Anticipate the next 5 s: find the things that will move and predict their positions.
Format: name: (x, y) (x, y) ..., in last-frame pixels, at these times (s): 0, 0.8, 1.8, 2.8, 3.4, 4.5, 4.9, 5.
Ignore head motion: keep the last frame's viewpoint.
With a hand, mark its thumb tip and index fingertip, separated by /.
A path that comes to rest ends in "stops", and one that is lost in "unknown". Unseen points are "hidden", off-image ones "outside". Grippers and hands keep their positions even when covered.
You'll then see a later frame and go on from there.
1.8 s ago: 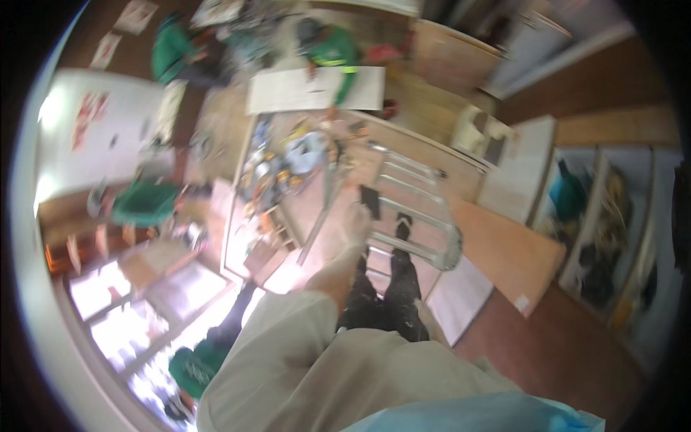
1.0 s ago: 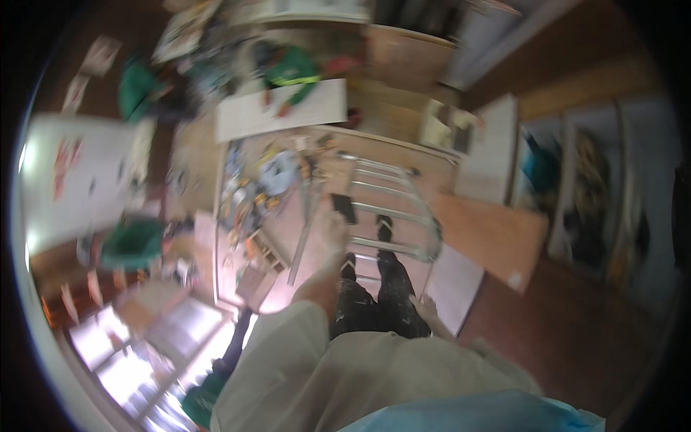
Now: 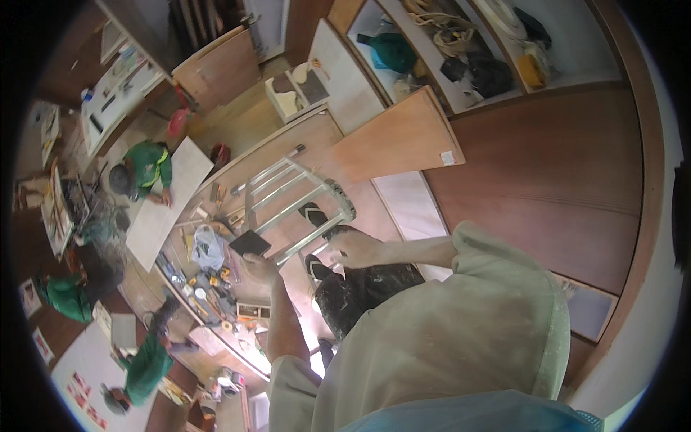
dark sandpaper block: (249, 244) (256, 280) (256, 239) (261, 243) (256, 243) (323, 168) (342, 182) (356, 182)
black smartphone: hidden hidden hidden hidden (405, 328) (263, 191) (275, 187) (277, 189)
left hand: (246, 253)/(248, 252) (276, 301)/(274, 288) (378, 312)/(376, 308) (391, 317)/(394, 315) (409, 335)/(405, 331) (247, 229)/(273, 172) (258, 223)/(287, 173) (266, 223)/(289, 173)
right hand: (333, 260)/(326, 250) (248, 277)/(234, 260) (252, 237)/(242, 224) (253, 239)/(243, 227) (252, 242)/(240, 229) (324, 151)/(316, 140) (331, 156)/(324, 154) (322, 169)/(315, 163)

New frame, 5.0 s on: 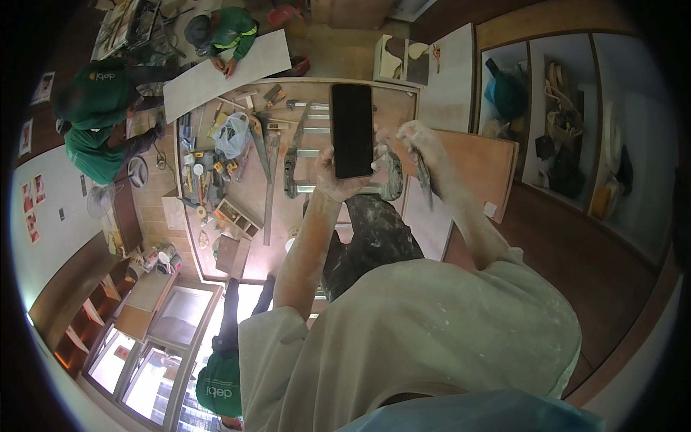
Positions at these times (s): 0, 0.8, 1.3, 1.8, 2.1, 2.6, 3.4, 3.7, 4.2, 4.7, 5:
dark sandpaper block: (423, 175) (380, 170) (510, 181) (582, 194) (607, 195) hidden hidden hidden (522, 164) (449, 136) (425, 137)
black smartphone: (352, 130) (347, 120) (378, 117) (616, 144) (624, 156) (618, 150) (618, 161) (618, 161) (618, 161) hidden hidden
black wide-blade scraper: (544, 146) (544, 146) (544, 146) (544, 146) (544, 146) (544, 146) (540, 150) (548, 150) (525, 137) (432, 102) (401, 104)
left hand: (326, 150)/(373, 125) (349, 145)/(363, 109) (374, 135)/(376, 114) (286, 157)/(271, 144) (285, 161)/(276, 157) (279, 164)/(275, 160) (274, 164)/(262, 167) (275, 164)/(263, 170) (282, 165)/(273, 168) (294, 160)/(287, 166) (313, 167)/(302, 161)
right hand: (405, 143)/(401, 133) (354, 169)/(372, 128) (387, 156)/(405, 129) (600, 153)/(598, 163) (618, 157)/(619, 179) (614, 154)/(626, 167) (531, 156)/(540, 154) (539, 156)/(542, 158) (538, 146)/(534, 149) (451, 107)/(455, 114) (421, 104)/(425, 110)

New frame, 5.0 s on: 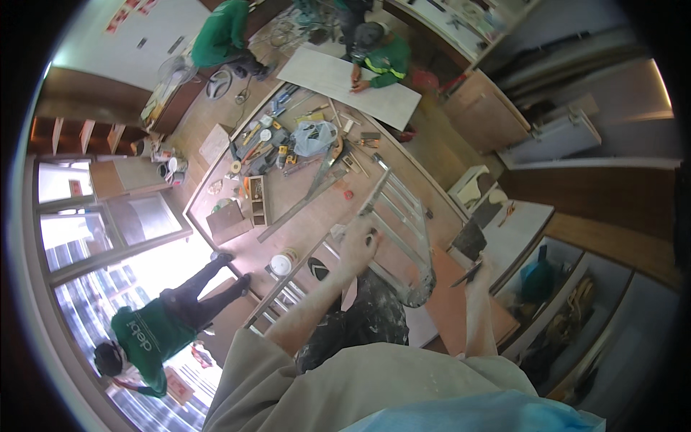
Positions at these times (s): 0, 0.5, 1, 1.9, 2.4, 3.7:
dark sandpaper block: (466, 275) (382, 271) (340, 286) (274, 293) hidden hidden
black wide-blade scraper: (469, 240) (365, 232) (347, 227) (244, 299) (235, 290) (253, 210)
left hand: (379, 235)/(374, 223) (367, 316)/(357, 288) (314, 309)/(317, 304) (263, 305)/(270, 297) (232, 313)/(237, 303) unknown
right hand: (482, 251)/(481, 257) (388, 237)/(382, 238) (370, 234)/(366, 234) (273, 289)/(265, 288) (252, 287)/(264, 289) (255, 217)/(271, 218)

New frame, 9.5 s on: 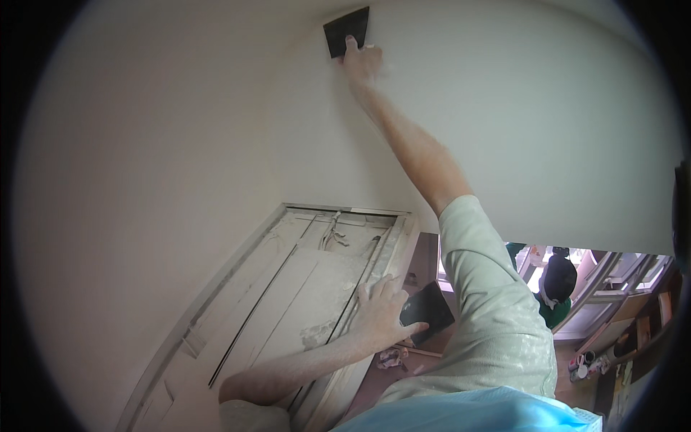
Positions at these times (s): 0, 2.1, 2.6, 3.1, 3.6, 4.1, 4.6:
dark sandpaper block: (425, 312) (426, 319) (409, 308) (209, 382) (200, 407) stops
black wide-blade scraper: (347, 32) (301, 62) (293, 60) (279, 93) (274, 94) (273, 113) (275, 122)
left hand: (424, 327)/(402, 290) (429, 332)/(411, 301) (412, 322)/(387, 289) (216, 394)/(182, 377) (209, 414)/(172, 399) (210, 415)/(179, 402) (209, 417)/(177, 403)
right hand: (347, 36)/(352, 49) (303, 63)/(308, 72) (291, 64)/(299, 72) (281, 97)/(292, 103) (274, 99)/(289, 100) (274, 115)/(287, 113) (274, 122)/(287, 121)

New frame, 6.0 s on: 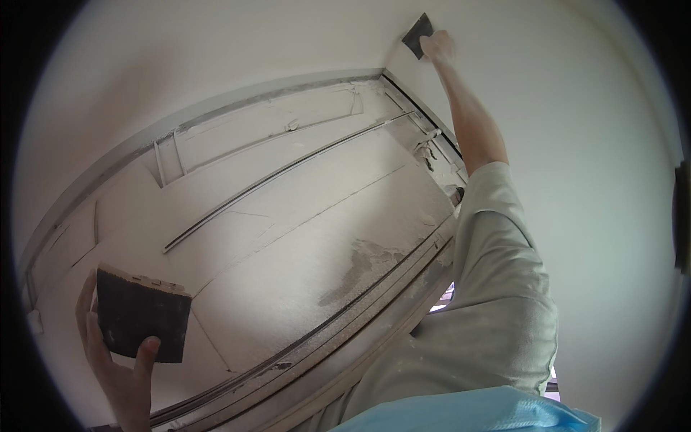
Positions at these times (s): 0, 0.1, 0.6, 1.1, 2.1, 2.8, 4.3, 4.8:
dark sandpaper block: (142, 313) (139, 315) (139, 312) (140, 318) (141, 315) (143, 318) (539, 167) (614, 127)
black wide-blade scraper: (418, 36) (411, 31) (405, 55) (395, 54) (400, 69) (397, 62) (479, 245) (479, 245)
left hand: (148, 336)/(99, 287) (148, 337)/(98, 286) (157, 339)/(100, 286) (159, 342)/(100, 290) (158, 340)/(102, 287) (165, 349)/(103, 291) (508, 151)/(524, 143) (564, 168)/(579, 151)
right hand: (422, 38)/(430, 41) (418, 36)/(425, 37) (412, 57)/(419, 59) (396, 59)/(409, 64) (401, 71)/(412, 75) (396, 62)/(407, 67) (539, 205)/(537, 145) (613, 139)/(615, 109)

